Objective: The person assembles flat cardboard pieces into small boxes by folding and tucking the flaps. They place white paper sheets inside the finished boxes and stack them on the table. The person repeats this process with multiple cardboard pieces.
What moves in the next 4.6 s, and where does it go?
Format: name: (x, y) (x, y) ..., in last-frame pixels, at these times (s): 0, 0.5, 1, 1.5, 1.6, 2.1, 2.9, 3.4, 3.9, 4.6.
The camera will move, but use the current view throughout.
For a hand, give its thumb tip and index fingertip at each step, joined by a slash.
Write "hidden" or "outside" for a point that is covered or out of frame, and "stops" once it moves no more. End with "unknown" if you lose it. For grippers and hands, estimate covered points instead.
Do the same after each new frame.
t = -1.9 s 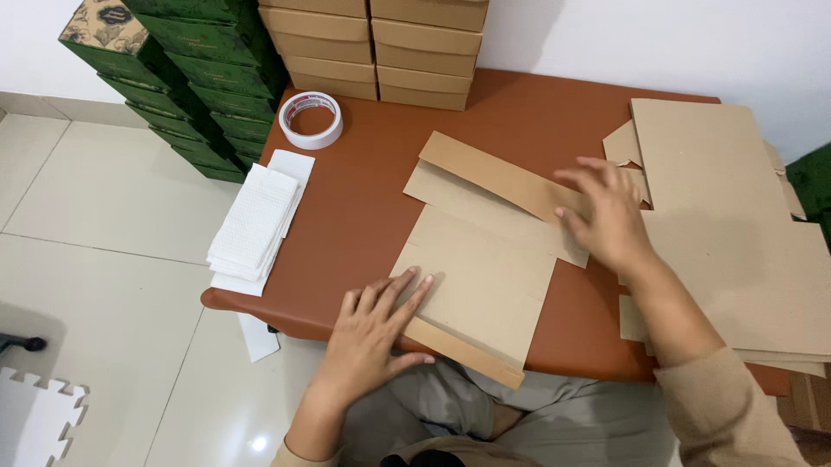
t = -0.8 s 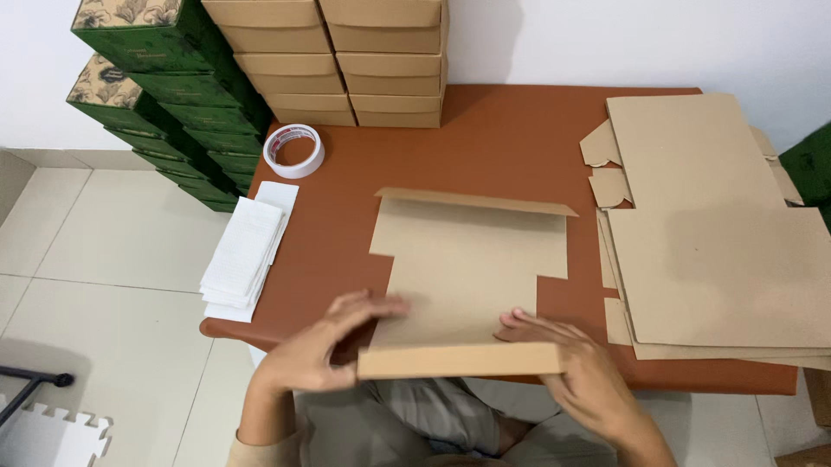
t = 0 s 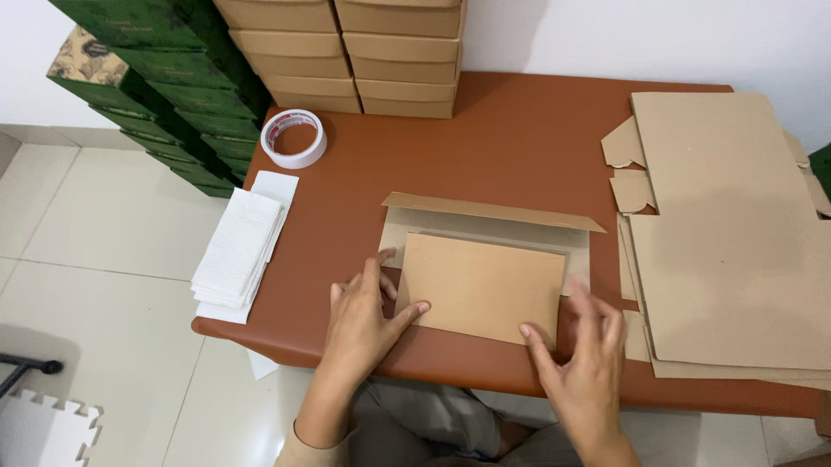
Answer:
brown cardboard box blank: (486, 279) (477, 275) (479, 278) (489, 282) (486, 304) (474, 333) (452, 288) (451, 267) (442, 265) (428, 272)
left hand: (426, 305)/(393, 257) (401, 293)/(393, 247) (395, 298)/(398, 252) (415, 323)/(409, 299) (414, 342)/(398, 338) (396, 330)/(358, 336) (341, 327)/(311, 272) (461, 385)/(468, 319) (457, 348)/(453, 332) (438, 317)/(429, 281)
right hand: (526, 331)/(574, 280) (474, 364)/(440, 321) (487, 371)/(455, 322) (556, 346)/(582, 291) (539, 394)/(525, 371) (567, 367)/(516, 338) (605, 327)/(601, 291) (529, 387)/(535, 334) (504, 382)/(517, 320) (513, 332)/(523, 310)

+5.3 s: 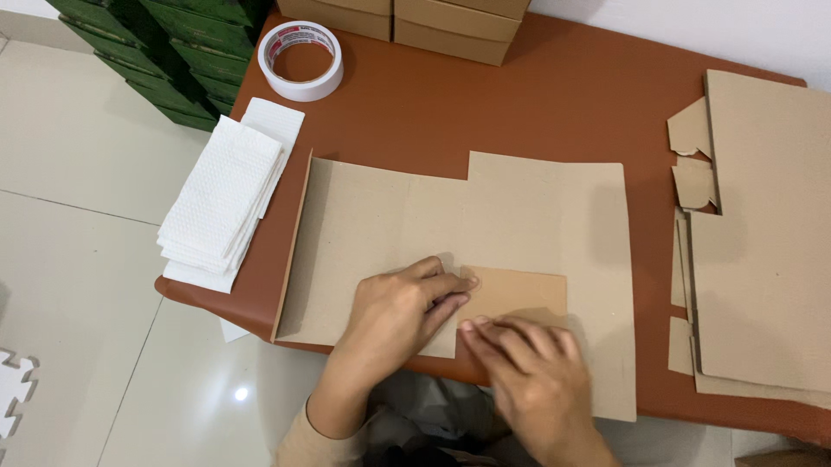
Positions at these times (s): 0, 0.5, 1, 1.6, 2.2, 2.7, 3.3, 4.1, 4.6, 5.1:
brown cardboard box blank: (457, 259) (458, 263) (462, 265) (456, 262) (473, 263) (497, 259) (482, 241) (476, 229) (469, 234) (466, 231)
left hand: (463, 295)/(473, 283) (494, 334)/(518, 306) (581, 341)/(570, 332) (573, 317)/(581, 310) (451, 390)/(481, 314) (420, 326)/(442, 329) (449, 303)/(451, 295) (423, 301)/(438, 294) (358, 354)/(357, 331) (341, 307)/(325, 318)
right hand: (484, 346)/(462, 327) (579, 425)/(596, 350) (612, 348)/(640, 313) (623, 372)/(614, 339) (575, 359)/(569, 339) (598, 354)/(600, 339) (488, 307)/(487, 289) (436, 325)/(433, 323) (414, 355)/(423, 315) (413, 305)/(426, 305)

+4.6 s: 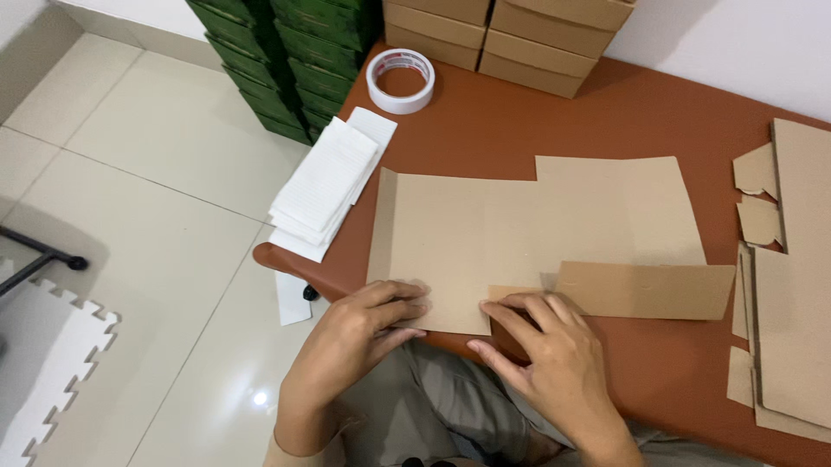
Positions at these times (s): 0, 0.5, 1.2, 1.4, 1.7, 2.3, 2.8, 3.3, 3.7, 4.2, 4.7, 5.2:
brown cardboard box blank: (536, 237) (534, 235) (526, 232) (523, 230) (523, 232) (522, 238) (520, 238) (540, 243) (561, 273) (624, 388) (663, 304) (661, 316)
left hand: (423, 332)/(425, 312) (412, 289)/(395, 298) (398, 278)/(387, 279) (398, 277)/(387, 279) (368, 290)/(362, 292) (361, 298)/(355, 296) (350, 284)/(364, 283) (326, 321)/(337, 312) (285, 328)/(300, 316) (432, 368)/(464, 313) (501, 353)/(523, 327) (496, 354)/(489, 344)
right hand: (473, 342)/(484, 307) (475, 297)/(487, 301) (465, 335)/(446, 305) (431, 330)/(413, 301) (409, 317)/(391, 297) (381, 299)/(380, 297) (370, 321)/(360, 297) (362, 309)/(373, 290) (421, 405)/(416, 384) outside (694, 400)/(705, 340) (531, 350)/(525, 348)

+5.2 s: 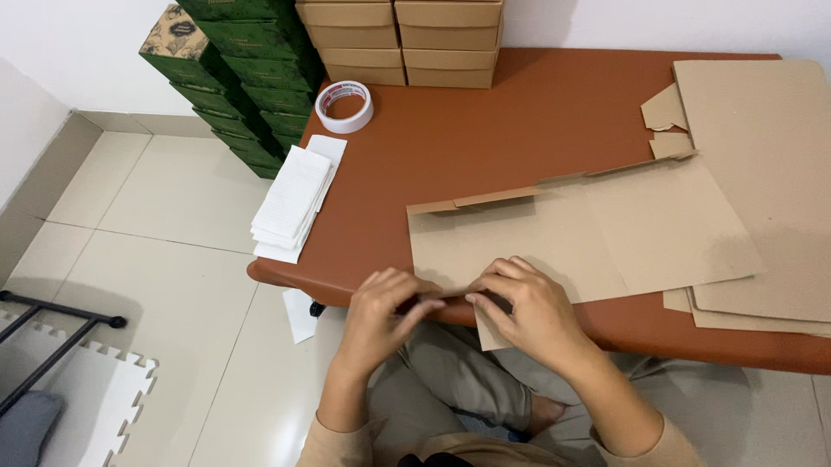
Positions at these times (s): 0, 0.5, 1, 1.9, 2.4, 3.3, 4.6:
brown cardboard box blank: (571, 240) (563, 238) (550, 234) (569, 245) (581, 238) (559, 232) (525, 237)
left hand: (441, 301)/(435, 294) (428, 284)/(413, 291) (420, 269)/(430, 255) (453, 328)/(483, 292) (483, 282)/(457, 242) (467, 270)/(482, 254) (447, 264)/(450, 256)
right hand: (476, 295)/(473, 295) (464, 288)/(471, 256) (454, 325)/(432, 294) (563, 342)/(537, 283) (545, 274)/(567, 224) (478, 299)/(460, 283) (553, 304)/(554, 279)

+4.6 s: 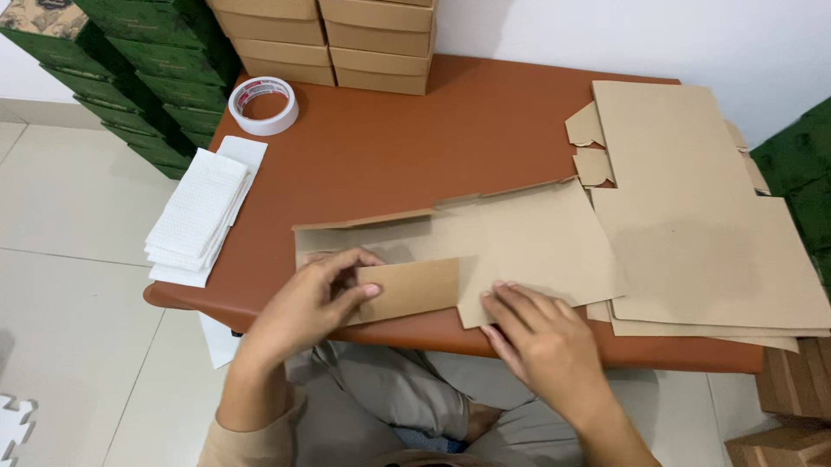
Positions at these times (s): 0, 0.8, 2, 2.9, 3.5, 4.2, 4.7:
left hand: (377, 287)/(380, 278) (431, 292)/(419, 267) (439, 303)/(453, 299) (504, 304)/(481, 295) (482, 291)/(486, 294) (481, 296)/(489, 300) (574, 343)/(556, 332)
right hand: (485, 324)/(486, 299) (460, 302)/(467, 286) (524, 373)/(520, 328) (543, 332)/(552, 316) (496, 336)/(490, 317) (558, 382)/(561, 342) (590, 349)/(593, 326)

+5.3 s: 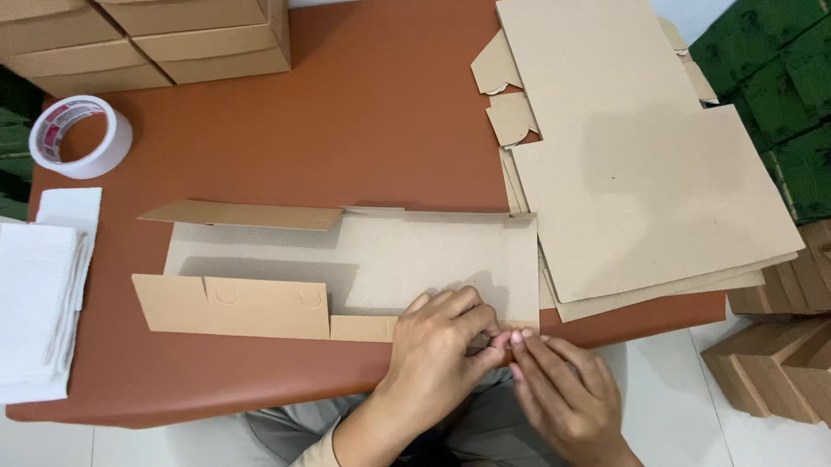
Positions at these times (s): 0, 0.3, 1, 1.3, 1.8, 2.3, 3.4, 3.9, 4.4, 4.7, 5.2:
brown cardboard box blank: (351, 270) (350, 274) (361, 265) (382, 239) (370, 246) (351, 232) (359, 243) (369, 246) (361, 227) (361, 226) (361, 200)
left hand: (508, 332)/(490, 336) (503, 331)/(485, 340) (518, 422)/(491, 417) outside (352, 408)/(334, 404) (427, 435)/(406, 384) (379, 433)/(382, 397) (339, 376)/(325, 332) (308, 308)/(296, 248) (313, 307)/(276, 232) (276, 305)/(289, 298)
right hand: (513, 365)/(515, 345) (539, 367)/(532, 343) (536, 341)/(534, 333) (601, 217)/(602, 177) (416, 341)/(405, 281) (466, 362)/(447, 365) (417, 416)/(384, 412) (417, 391)/(396, 339) (433, 331)/(439, 262) (433, 323)/(452, 252) (463, 277)/(461, 208)

